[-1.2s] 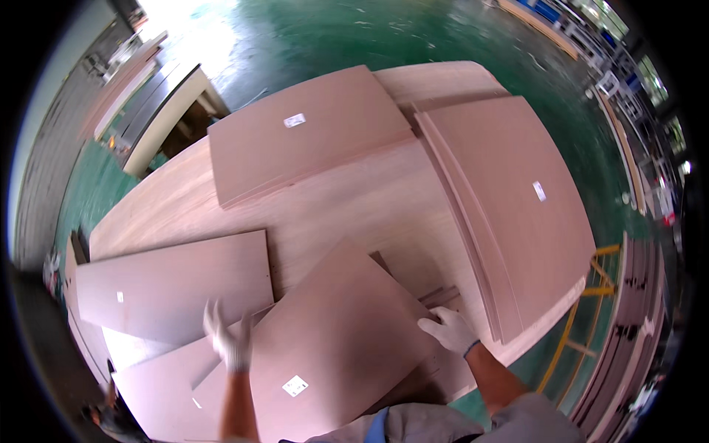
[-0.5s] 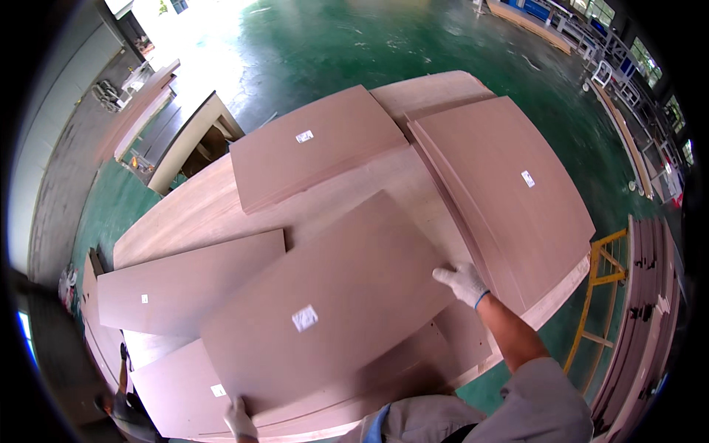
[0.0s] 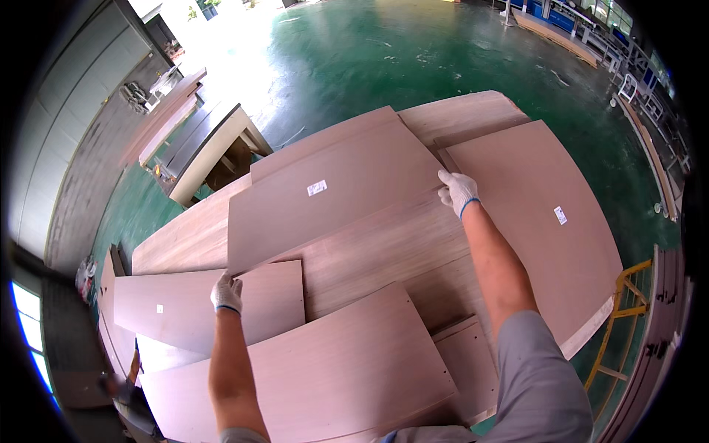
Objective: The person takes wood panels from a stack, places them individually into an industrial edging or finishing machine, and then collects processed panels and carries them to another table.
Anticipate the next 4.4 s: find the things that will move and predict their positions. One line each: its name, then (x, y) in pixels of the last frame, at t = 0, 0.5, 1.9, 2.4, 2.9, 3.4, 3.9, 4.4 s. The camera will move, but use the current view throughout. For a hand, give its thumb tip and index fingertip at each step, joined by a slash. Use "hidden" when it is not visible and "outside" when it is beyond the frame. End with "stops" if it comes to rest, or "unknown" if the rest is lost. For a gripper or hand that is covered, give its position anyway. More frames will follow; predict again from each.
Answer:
stack of large brown wood panels: (539, 221) (539, 221) (539, 221) (545, 226) (542, 231) (548, 229) (561, 259) (570, 290)
left hand: (229, 276)/(231, 275) (352, 382)/(328, 364) (480, 432)/(480, 412) (518, 349)/(492, 338) (501, 332)/(480, 339) (511, 343)/(502, 352) (539, 369)/(531, 375) (523, 401)/(517, 405)
right hand: (440, 177)/(441, 183) (435, 369)/(440, 360) outside (574, 399)/(576, 389) (598, 262)/(602, 246) (601, 255)/(601, 252) (614, 270)/(615, 267) (622, 297)/(614, 298)

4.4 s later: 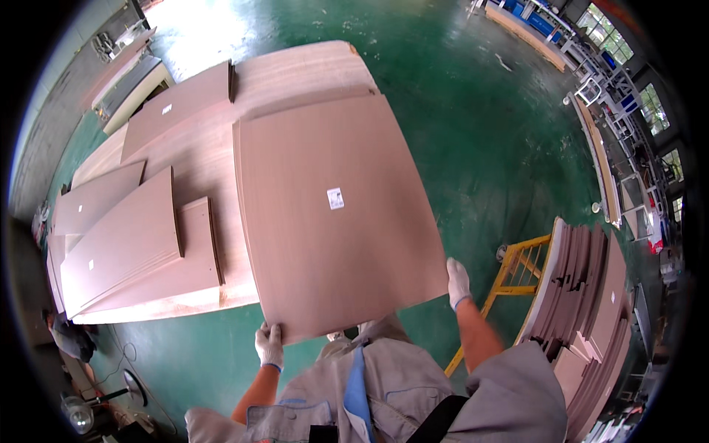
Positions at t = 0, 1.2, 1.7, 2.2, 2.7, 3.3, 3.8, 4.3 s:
stack of large brown wood panels: (336, 216) (390, 231) stops
left hand: (276, 326)/(275, 330) (325, 339)/(316, 340) outside/(362, 441) unknown
right hand: (454, 259)/(451, 262) outside/(380, 435) outside unknown

